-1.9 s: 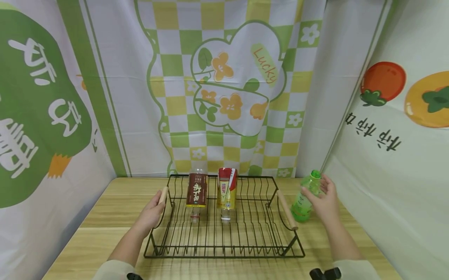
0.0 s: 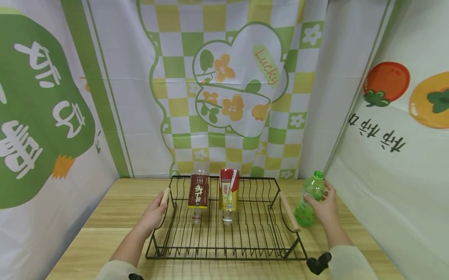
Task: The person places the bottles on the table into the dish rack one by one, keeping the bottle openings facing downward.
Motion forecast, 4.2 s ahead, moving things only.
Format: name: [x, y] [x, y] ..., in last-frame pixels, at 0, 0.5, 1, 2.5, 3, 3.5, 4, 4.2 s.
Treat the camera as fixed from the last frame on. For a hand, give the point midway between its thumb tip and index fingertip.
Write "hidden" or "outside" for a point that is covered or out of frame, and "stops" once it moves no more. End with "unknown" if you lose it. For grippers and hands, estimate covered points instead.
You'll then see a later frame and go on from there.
green plastic bottle: [310, 199] [311, 198] [311, 193] [268, 188] [254, 195] [246, 202] [242, 208] [241, 210]
right hand: [318, 187] [318, 184] [314, 178] [264, 177] [248, 187] [240, 197] [235, 203] [233, 205]

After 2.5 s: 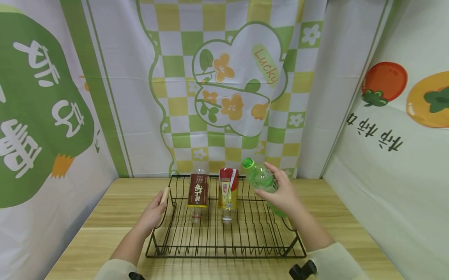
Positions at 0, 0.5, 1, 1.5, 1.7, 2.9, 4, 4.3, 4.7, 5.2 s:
green plastic bottle: [267, 187] [253, 194] [245, 201] [241, 207] [240, 208] [237, 212] [224, 188] [226, 188] [230, 186] [235, 184]
left hand: [168, 195] [168, 195] [169, 193] [195, 187] [210, 191] [225, 207] [208, 192] [211, 193] [217, 195] [223, 199]
right hand: [263, 176] [247, 186] [239, 196] [235, 202] [233, 204] [227, 210] [241, 199] [242, 196] [242, 193] [242, 189]

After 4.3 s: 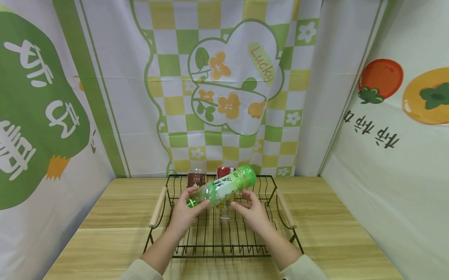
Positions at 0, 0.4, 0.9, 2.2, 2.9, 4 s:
green plastic bottle: [224, 187] [227, 185] [232, 183] [255, 174] [256, 184] [254, 188]
left hand: [209, 192] [214, 194] [221, 199] [167, 191] [165, 195] unknown
right hand: [240, 195] [240, 192] [239, 188] [262, 177] [262, 184] [260, 188]

